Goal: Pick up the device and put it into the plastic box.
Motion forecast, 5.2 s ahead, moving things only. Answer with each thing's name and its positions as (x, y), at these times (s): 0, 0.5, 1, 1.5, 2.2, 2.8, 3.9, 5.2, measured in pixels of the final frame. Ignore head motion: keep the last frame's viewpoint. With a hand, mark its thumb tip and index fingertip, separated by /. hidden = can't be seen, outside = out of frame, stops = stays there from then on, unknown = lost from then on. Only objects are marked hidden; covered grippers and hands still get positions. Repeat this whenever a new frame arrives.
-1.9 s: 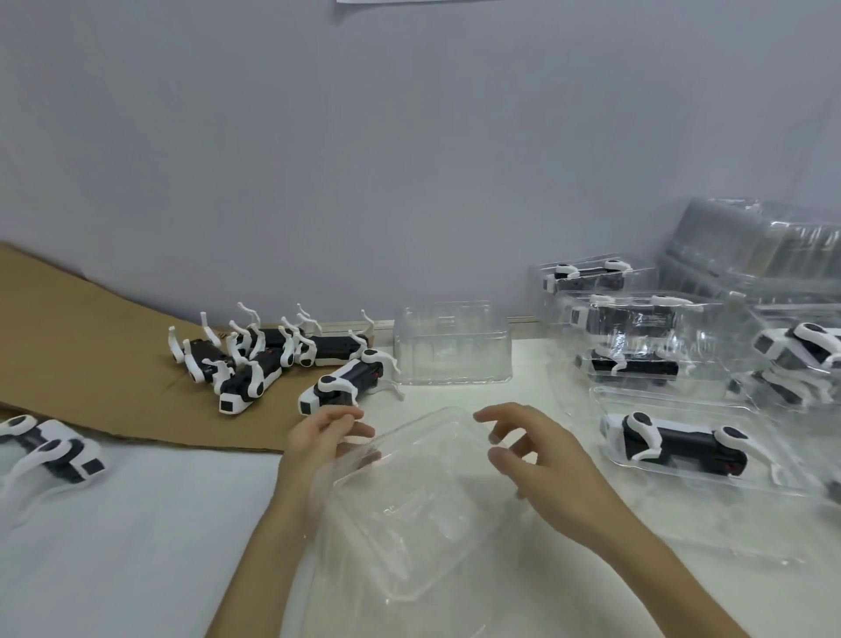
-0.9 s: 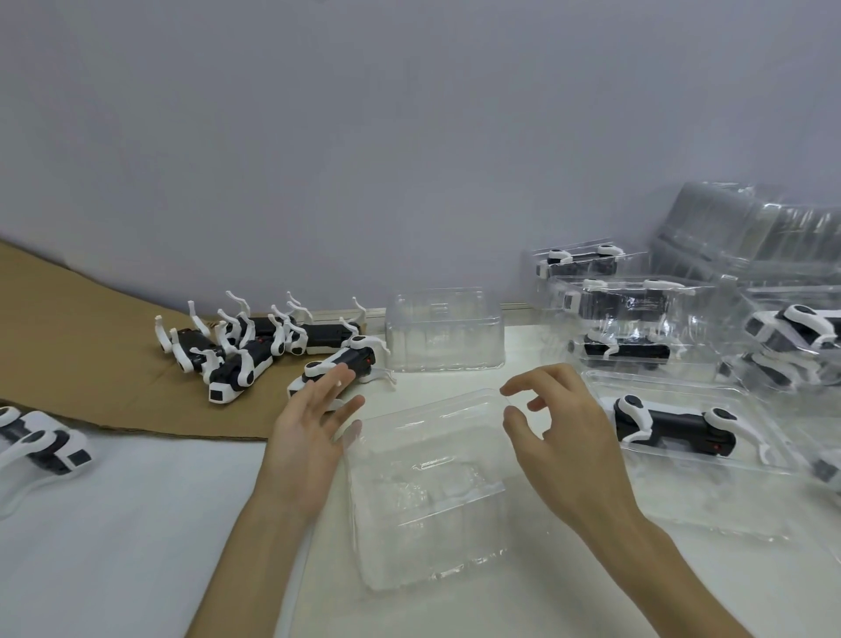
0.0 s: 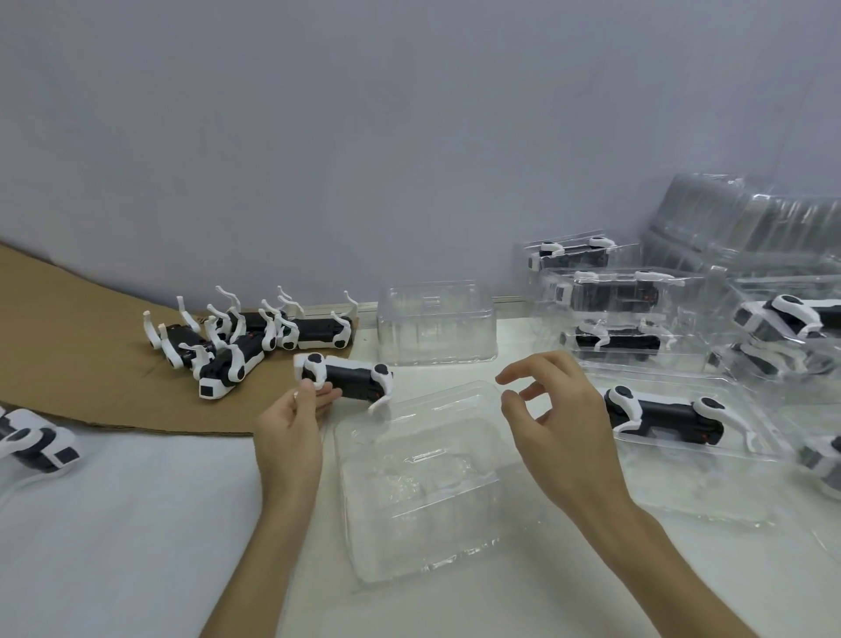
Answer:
clear plastic tray: (426, 481) (426, 481) (426, 481) (431, 487) (442, 481) (424, 413) (410, 421) (421, 422)
black and white robot dog: (344, 379) (439, 325) (480, 346) (445, 414) (444, 440) (424, 388) (407, 399) (428, 397)
left hand: (302, 379)/(329, 383) (382, 349)/(407, 340) (327, 368)/(359, 362) (388, 419)/(391, 404) (394, 406)/(390, 404) (358, 378)/(366, 358) (352, 386)/(348, 366) (302, 401)/(332, 410)
right hand: (506, 394)/(494, 386) (467, 399)/(514, 304) (507, 376)/(509, 331) (481, 415)/(459, 385) (474, 427)/(454, 406) (483, 388)/(503, 362) (466, 418)/(490, 372) (450, 425)/(438, 418)

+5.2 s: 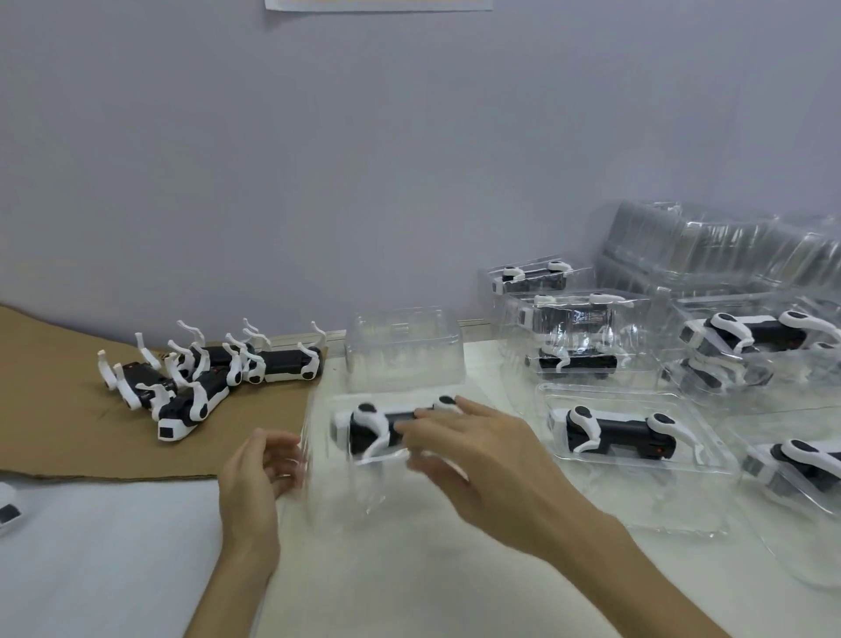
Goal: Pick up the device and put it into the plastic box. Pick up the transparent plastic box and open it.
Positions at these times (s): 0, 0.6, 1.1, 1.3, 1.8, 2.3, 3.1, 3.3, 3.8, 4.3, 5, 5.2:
clear plastic tray: (388, 454) (539, 249) stops
black and white robot dog: (394, 428) (532, 237) (533, 241) stops
stack of clear plastic trays: (403, 349) (403, 349) (403, 349) (403, 349) (403, 349) (393, 365) (398, 410) (402, 413) (405, 413) (416, 411) (418, 412) (407, 396)
left hand: (267, 438)/(298, 446) (280, 436)/(307, 448) (284, 436)/(311, 449) (320, 445)/(338, 462) (357, 455)/(358, 424) (349, 444)/(350, 432) (375, 417)/(409, 419) (377, 421)/(411, 425) (386, 425)/(409, 429) (381, 420)/(414, 418) (385, 431)/(412, 428) (394, 446)/(406, 437)
right hand: (414, 457)/(402, 451) (533, 243)/(534, 234) (492, 249)/(479, 228) (392, 372)/(375, 356) (386, 418)/(375, 400) (401, 377)/(397, 362) (408, 434)/(411, 399) (374, 474)/(412, 397) (377, 465)/(419, 392) (383, 466)/(433, 384) stops

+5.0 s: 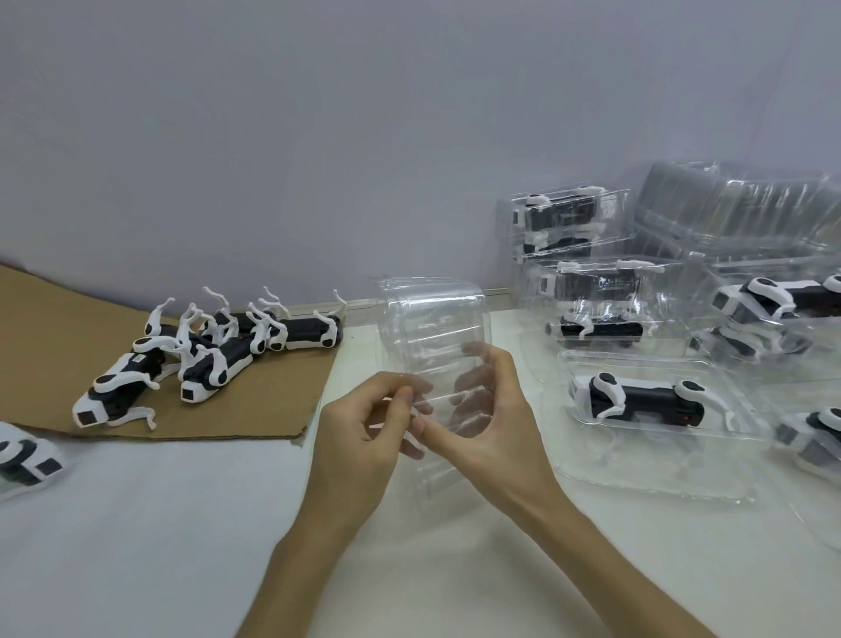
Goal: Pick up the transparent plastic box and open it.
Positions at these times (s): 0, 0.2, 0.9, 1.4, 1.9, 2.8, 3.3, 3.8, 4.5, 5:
stack of clear plastic trays: (440, 375) (429, 359) (435, 344) (431, 348) (443, 322) stops
clear plastic tray: hidden hidden hidden (398, 360) (449, 290) (410, 451) (403, 481) (374, 483) (413, 475) (417, 470)
left hand: (407, 393)/(435, 390) (416, 407)/(428, 398) (414, 398)/(424, 402) (383, 384)/(402, 388) (391, 386)/(409, 405) (292, 389)/(327, 388) (315, 400)/(332, 411) (331, 402)/(339, 375) (332, 431)/(347, 417) (329, 344)/(321, 326)
right hand: (407, 424)/(455, 349) (406, 429)/(451, 347) (414, 421)/(465, 340) (444, 386)/(465, 331) (499, 350)/(493, 319) (409, 475)/(386, 432) (469, 413)/(474, 351) (441, 404)/(446, 356) (465, 439)/(456, 397) (473, 419)/(449, 393)

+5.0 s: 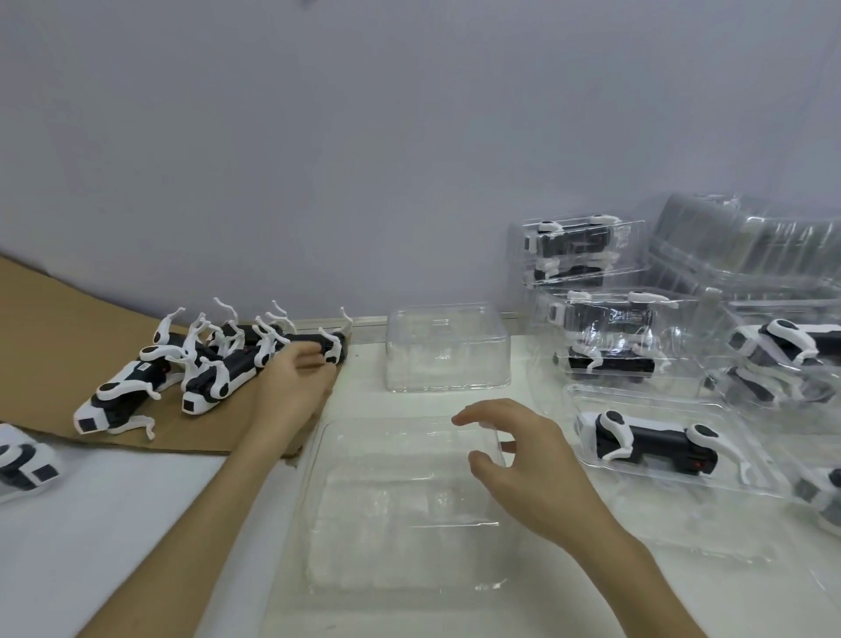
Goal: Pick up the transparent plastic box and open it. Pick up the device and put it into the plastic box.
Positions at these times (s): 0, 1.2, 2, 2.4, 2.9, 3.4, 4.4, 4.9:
clear plastic tray: (410, 502) (410, 502) (435, 533) (433, 519) (422, 492) (405, 435) (403, 475) (406, 471)
black and white robot dog: (310, 346) (525, 394) (429, 433) (431, 475) (427, 467) (409, 425) (402, 451) (408, 448)
left hand: (331, 363)/(325, 344) (461, 430)/(494, 416) (368, 433)/(386, 446) (365, 443)/(382, 443) (361, 449)/(367, 459) (347, 409)/(333, 366) (353, 425)/(334, 379) (399, 487)/(406, 464)
right hand: (472, 452)/(448, 424) (506, 402)/(474, 385) (452, 455)/(440, 406) (451, 480)/(428, 442) (482, 406)/(476, 412) (456, 426)/(464, 381) (478, 416)/(476, 370) (404, 524)/(401, 473)

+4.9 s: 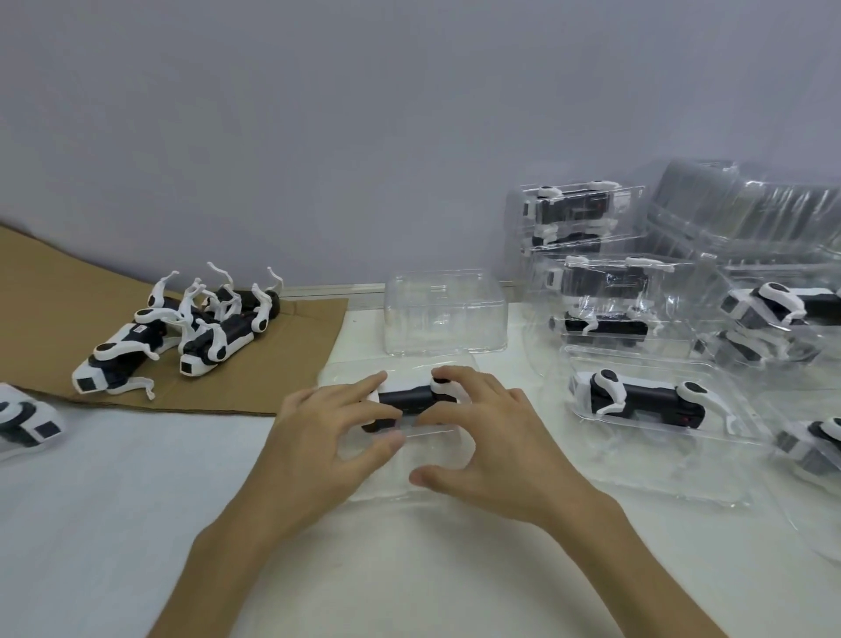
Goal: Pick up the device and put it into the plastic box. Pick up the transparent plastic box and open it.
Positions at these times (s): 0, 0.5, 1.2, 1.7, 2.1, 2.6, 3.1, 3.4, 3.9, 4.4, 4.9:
stack of clear plastic trays: (444, 313) (444, 313) (444, 313) (444, 313) (444, 313) (444, 313) (438, 310) (392, 322) (406, 356) (418, 357) (451, 316)
clear plastic tray: (407, 424) (413, 437) (428, 335) (583, 110) (575, 167) (577, 167) (590, 168) stops
black and white robot dog: (410, 400) (416, 434) (453, 331) (594, 101) (575, 159) (573, 158) (582, 159) stops
clear plastic tray: hidden hidden hidden hidden hidden hidden hidden hidden hidden (379, 370) (310, 368)
left hand: (402, 437)/(407, 418) (372, 429)/(400, 406) (261, 376)/(280, 355) (356, 410)/(376, 404) (345, 405)/(365, 403) (346, 405)/(367, 405) (351, 411)/(371, 412) (378, 391)/(387, 390) (385, 392)/(410, 392) (371, 378)/(400, 383) (279, 407)/(269, 399)
right hand: (406, 472)/(402, 426) (410, 498)/(431, 429) (436, 391)/(454, 321) (579, 125)/(595, 91) (594, 165)/(585, 154) (575, 153)/(554, 123) (441, 320)/(441, 296) (394, 343)/(402, 337) (411, 394)/(409, 387) (425, 381)/(425, 379) (455, 362)/(457, 358)

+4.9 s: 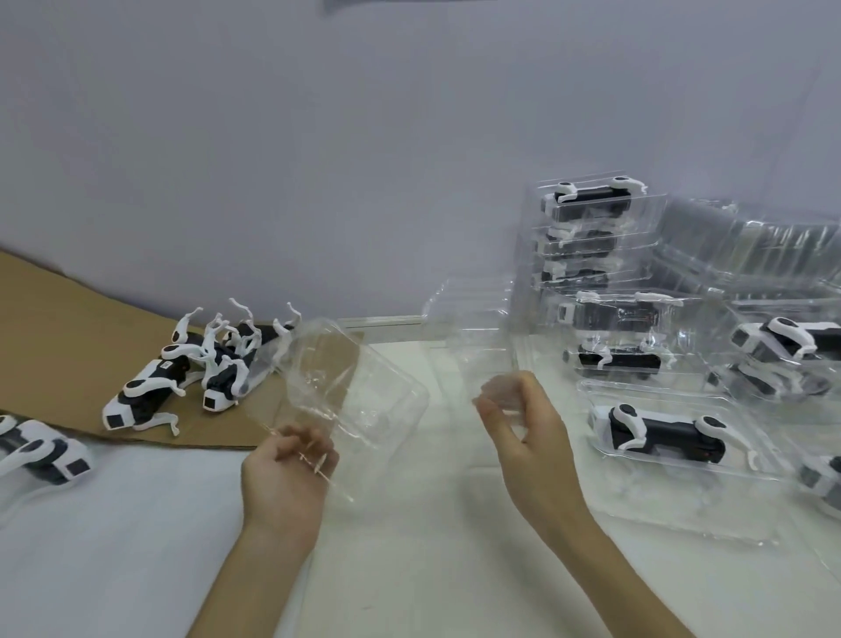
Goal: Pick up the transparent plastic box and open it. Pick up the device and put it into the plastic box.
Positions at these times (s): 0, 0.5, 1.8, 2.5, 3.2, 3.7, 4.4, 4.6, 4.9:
clear plastic tray: (339, 405) (336, 404) (440, 457) (441, 487) (441, 487) (441, 487) (466, 498) stops
black and white robot dog: (244, 372) (244, 372) (244, 372) (244, 372) (340, 366) (433, 404) (477, 388) (463, 410) (444, 432)
left hand: (304, 443)/(297, 435) (302, 447)/(296, 442) (312, 397)/(350, 411) (280, 392)/(267, 382) (310, 315)/(323, 345) (391, 367)/(400, 380) (398, 447)/(395, 409) (393, 444)/(403, 415) (383, 442)/(410, 432)
right hand: (479, 399)/(481, 395) (478, 373)/(467, 345) (500, 421)/(497, 362) (500, 394)/(492, 375) (494, 414)/(488, 370) (475, 424)/(498, 357) (517, 394)/(510, 365) (505, 401)/(494, 371) (480, 410)/(484, 405)

